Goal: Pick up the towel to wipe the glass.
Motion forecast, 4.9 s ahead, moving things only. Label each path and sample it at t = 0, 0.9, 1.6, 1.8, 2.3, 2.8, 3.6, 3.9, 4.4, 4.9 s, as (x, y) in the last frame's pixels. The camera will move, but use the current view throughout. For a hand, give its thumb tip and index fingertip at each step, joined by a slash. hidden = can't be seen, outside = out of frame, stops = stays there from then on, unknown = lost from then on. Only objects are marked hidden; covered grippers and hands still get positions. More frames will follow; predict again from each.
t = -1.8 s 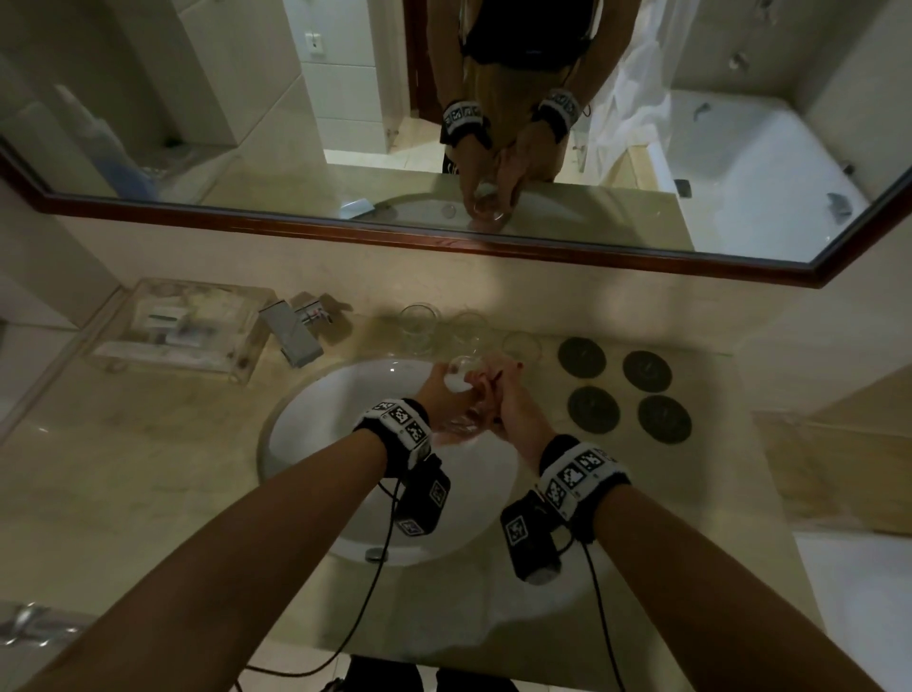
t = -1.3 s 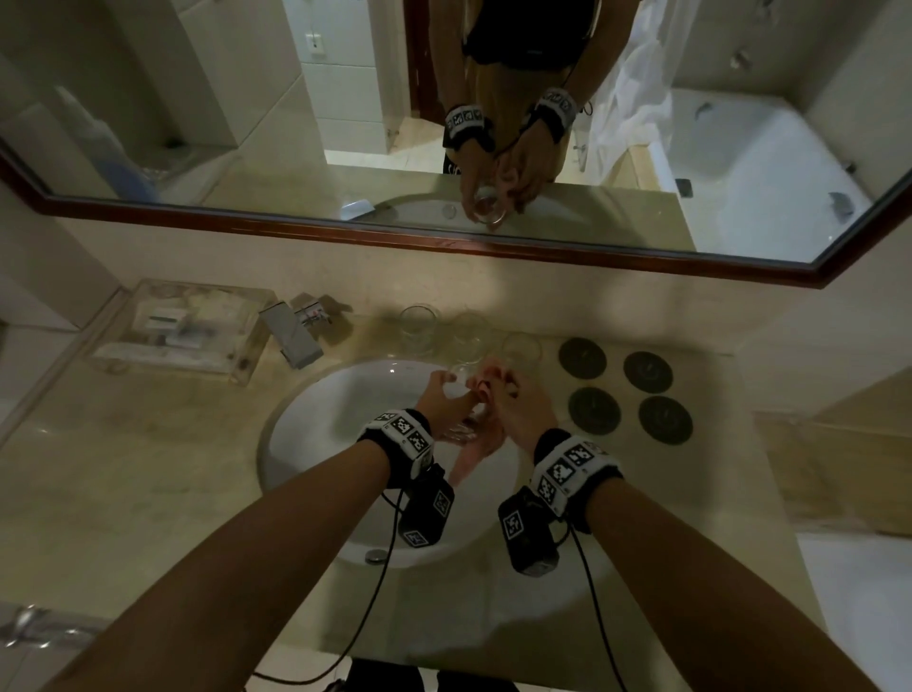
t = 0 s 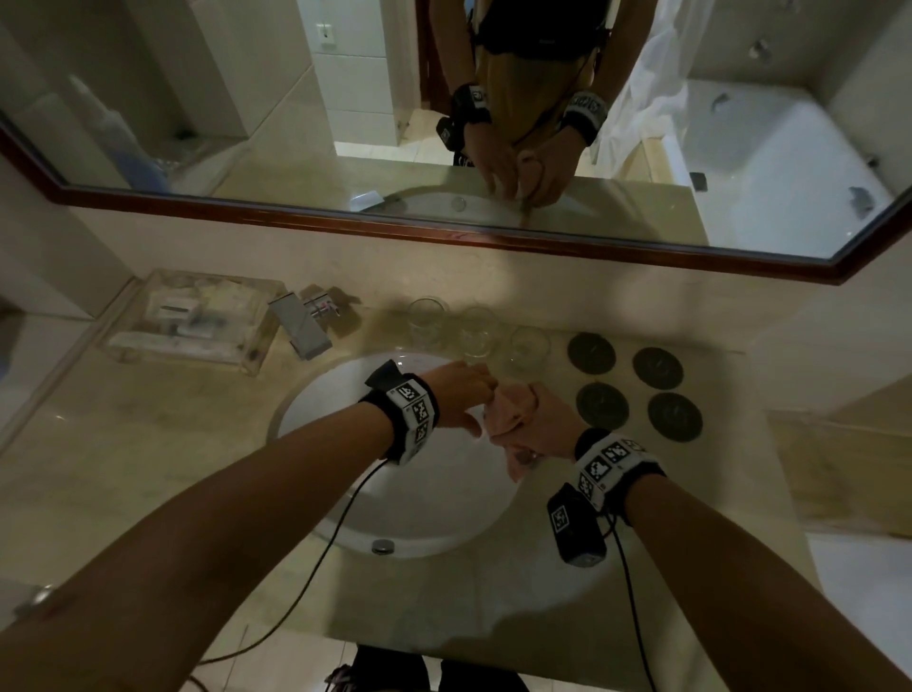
pink and gray towel: (510, 421) (502, 412) (498, 413) (501, 401) (491, 408) (498, 411) (566, 444) (597, 456) (665, 508) (683, 498)
clear drinking glass: (487, 408) hidden hidden hidden hidden hidden (495, 414) (520, 408) (625, 411) (644, 407)
left hand: (486, 429)/(494, 403) (490, 421)/(489, 421) (484, 403)/(491, 404) (484, 399)/(492, 399) (480, 398)/(487, 391) (486, 401)/(494, 410) (490, 387)/(495, 402) (520, 385)/(521, 402) (592, 384)/(604, 401) (605, 382)/(621, 396)
right hand: (488, 441)/(513, 398) (490, 416)/(510, 390) (493, 429)/(503, 369) (490, 415)/(512, 371) (514, 447)/(512, 376) (493, 424)/(513, 375) (571, 456)/(587, 430) (591, 448)/(613, 460) (609, 439)/(631, 391) (631, 436)/(643, 399)

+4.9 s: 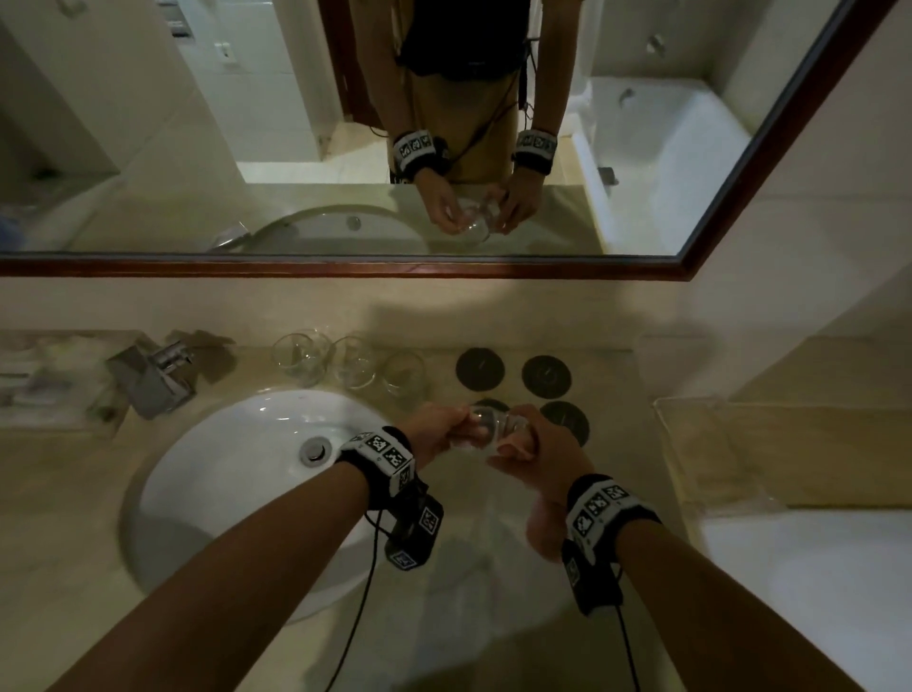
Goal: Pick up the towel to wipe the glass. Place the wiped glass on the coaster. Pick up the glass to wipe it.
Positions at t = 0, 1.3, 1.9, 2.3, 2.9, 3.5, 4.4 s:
pink and gray towel: (544, 522) (480, 410) (465, 441) (438, 451) (441, 443) (440, 415) (373, 438)
clear drinking glass: (499, 431) (483, 415) (480, 405) stops
clear drinking glass: (403, 374) (403, 374) (403, 374) (403, 374) (404, 376) (393, 404) (345, 438)
left hand: (466, 407)/(478, 421) (411, 419)/(411, 420) (398, 418)/(375, 412) (415, 405)/(382, 382) (429, 398)/(397, 372) (410, 430)/(390, 385) (361, 467)/(360, 414)
right hand: (491, 462)/(506, 420) (471, 421)/(494, 396) (457, 423)/(488, 423) (433, 427)/(460, 437) (436, 417)/(462, 422) (417, 406)/(448, 406) (391, 467)/(378, 452)

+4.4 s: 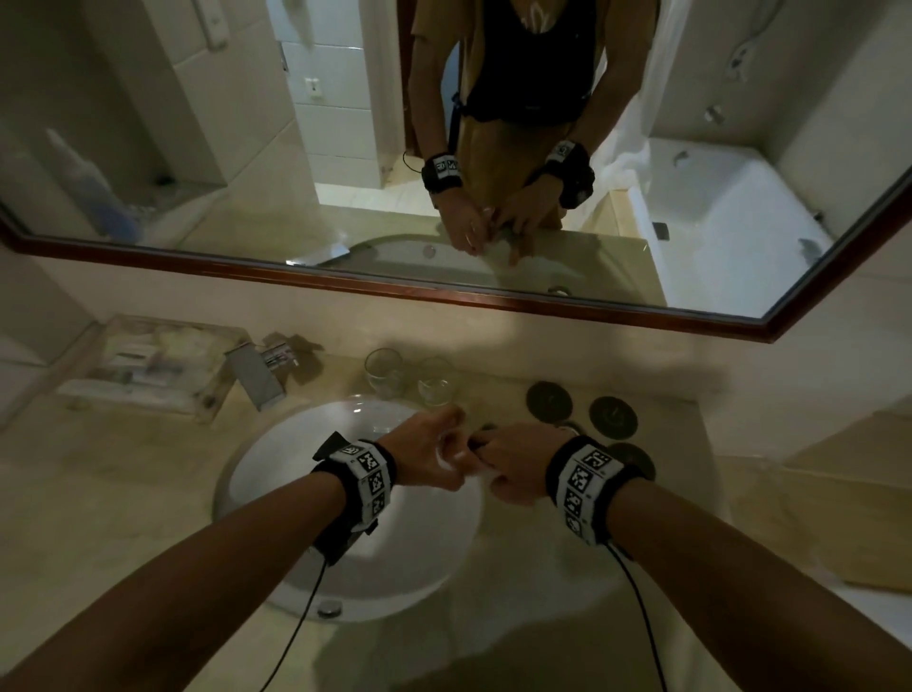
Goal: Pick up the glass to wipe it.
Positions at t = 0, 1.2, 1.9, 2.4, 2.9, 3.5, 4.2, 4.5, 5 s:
pink and gray towel: (477, 454) (455, 449) (455, 444) (476, 496) (457, 442) (454, 458) (451, 456) (447, 458) (466, 500)
left hand: (462, 480)/(462, 430) (450, 479)/(460, 428) (442, 473)/(455, 422) (433, 470)/(453, 424) (435, 476)/(453, 427) (441, 481)/(467, 432) (432, 478)/(449, 433) (429, 479)/(448, 432) (438, 471)/(459, 416)
right hand: (494, 482)/(479, 467) (490, 475)/(459, 458) (484, 464)/(466, 445) (473, 492)/(442, 464) (492, 469)/(461, 456) (490, 455)/(442, 447) (478, 464)/(435, 448) (452, 493)/(433, 457) (432, 488)/(439, 466)

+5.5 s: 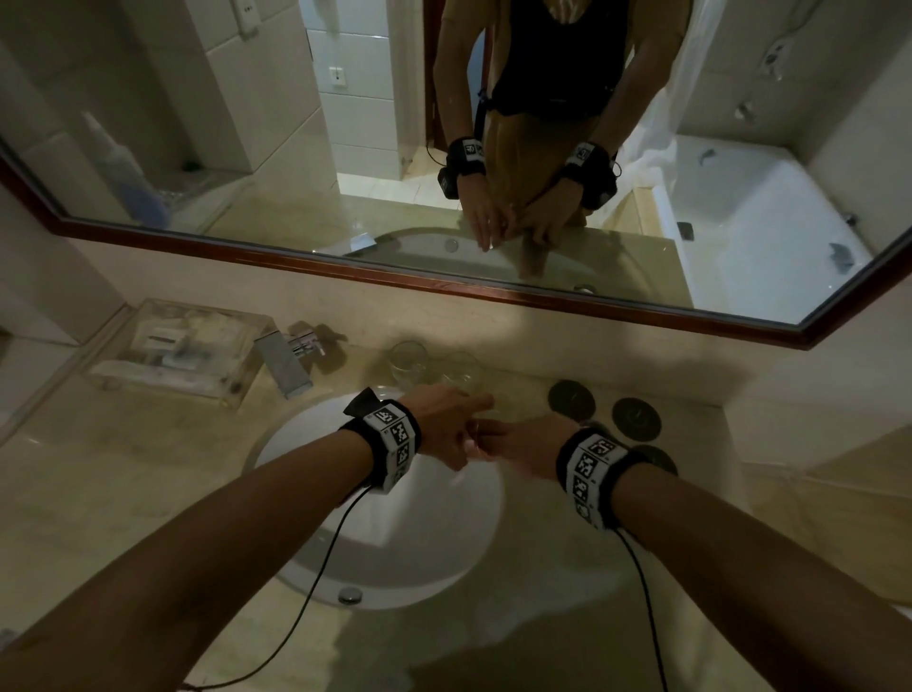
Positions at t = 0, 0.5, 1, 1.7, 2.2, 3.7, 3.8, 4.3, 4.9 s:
pink and gray towel: (479, 447) (478, 450) (491, 450) (479, 455) (457, 449) (484, 442) stops
clear drinking glass: (472, 434) (469, 435) (466, 428) (446, 440) (443, 420) (464, 427) (463, 427) (471, 437) (470, 443)
left hand: (461, 458)/(480, 416) (456, 461)/(479, 414) (466, 463)/(470, 408) (469, 439)/(441, 410) (475, 397)/(448, 419) (479, 439)/(465, 420) (476, 444)/(463, 423) (472, 451)/(468, 451) (472, 467)/(462, 447)
right hand: (508, 462)/(466, 442) (468, 519)/(450, 448) (482, 461)/(482, 449) (457, 421)/(461, 451) (455, 436)/(463, 394) (487, 480)/(476, 391) stops

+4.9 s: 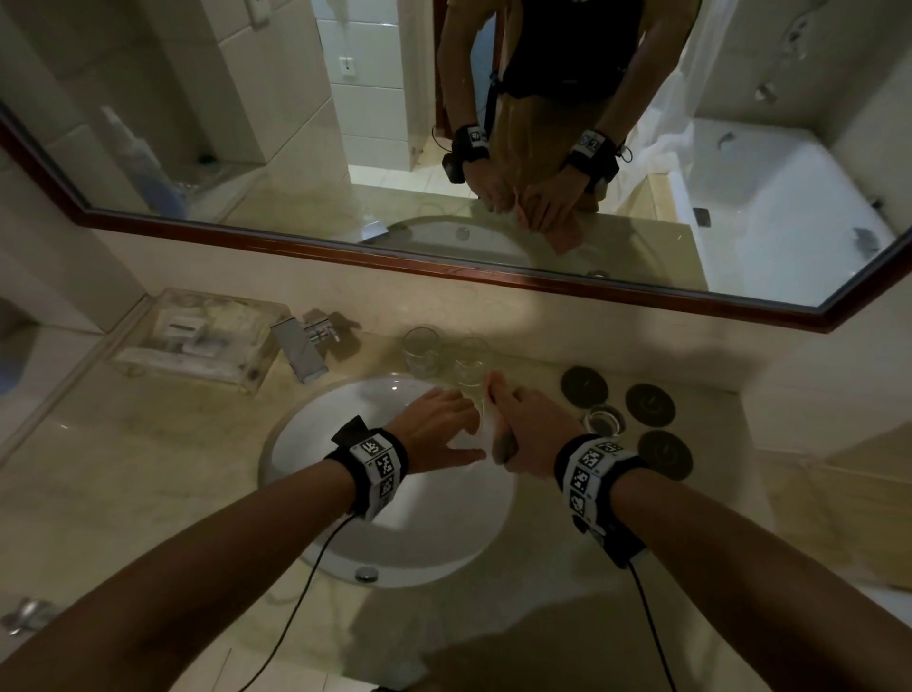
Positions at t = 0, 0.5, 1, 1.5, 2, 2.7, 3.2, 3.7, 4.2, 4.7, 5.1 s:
pink and gray towel: (500, 425) (491, 420) (498, 430) (491, 434) (486, 433) (505, 453) (509, 462) (515, 456) (588, 505) (629, 566) (629, 566)
clear drinking glass: (483, 425) (472, 417) (482, 426) (479, 427) (472, 426) (480, 425) (479, 429) (499, 437) (543, 473) (621, 492) (688, 476)
left hand: (485, 449)/(475, 429) (492, 438)/(490, 406) (488, 463)/(490, 394) (496, 456)/(490, 388) (486, 456)/(493, 387) (480, 449)/(496, 388) (484, 452)/(494, 398) (501, 465)/(519, 398) (512, 491)/(538, 434) (607, 520)/(619, 463) (664, 524)/(664, 449)
right hand: (501, 466)/(487, 376) (497, 449)/(484, 395) (508, 467)/(483, 388) (493, 463)/(486, 369) (485, 473)/(474, 375) (489, 468)/(489, 424) (485, 462)/(487, 439) (500, 473)/(510, 422) (602, 550)/(597, 512) (633, 526)/(646, 502) (682, 505)/(702, 475)

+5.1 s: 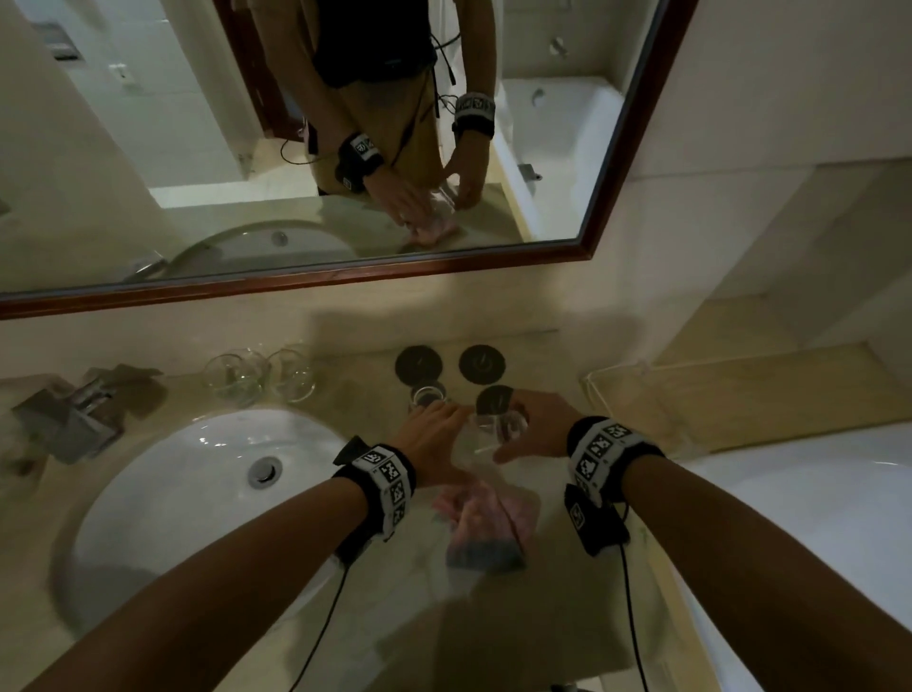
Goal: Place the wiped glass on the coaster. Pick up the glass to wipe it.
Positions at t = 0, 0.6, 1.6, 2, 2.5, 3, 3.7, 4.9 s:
pink and gray towel: (486, 525) (486, 525) (486, 525) (486, 525) (464, 525) (368, 443) (347, 374) (348, 377)
clear drinking glass: (499, 427) (500, 403) stops
clear drinking glass: (291, 374) (291, 374) (291, 374) (291, 374) (291, 374) (291, 374) (291, 374) (321, 407)
left hand: (481, 480)/(474, 408) (462, 451)/(457, 433) (426, 446)/(417, 439) (372, 441)/(357, 439) (353, 463)/(338, 464) (298, 443)/(286, 446) (294, 400)/(255, 353) (328, 435)/(308, 385)
right hand: (488, 458)/(509, 421) (512, 416)/(503, 370) (480, 398)/(471, 369) (441, 440)/(453, 428) (443, 518)/(451, 500) (326, 455)/(349, 434) (325, 378)/(339, 368) (342, 381)/(343, 364)

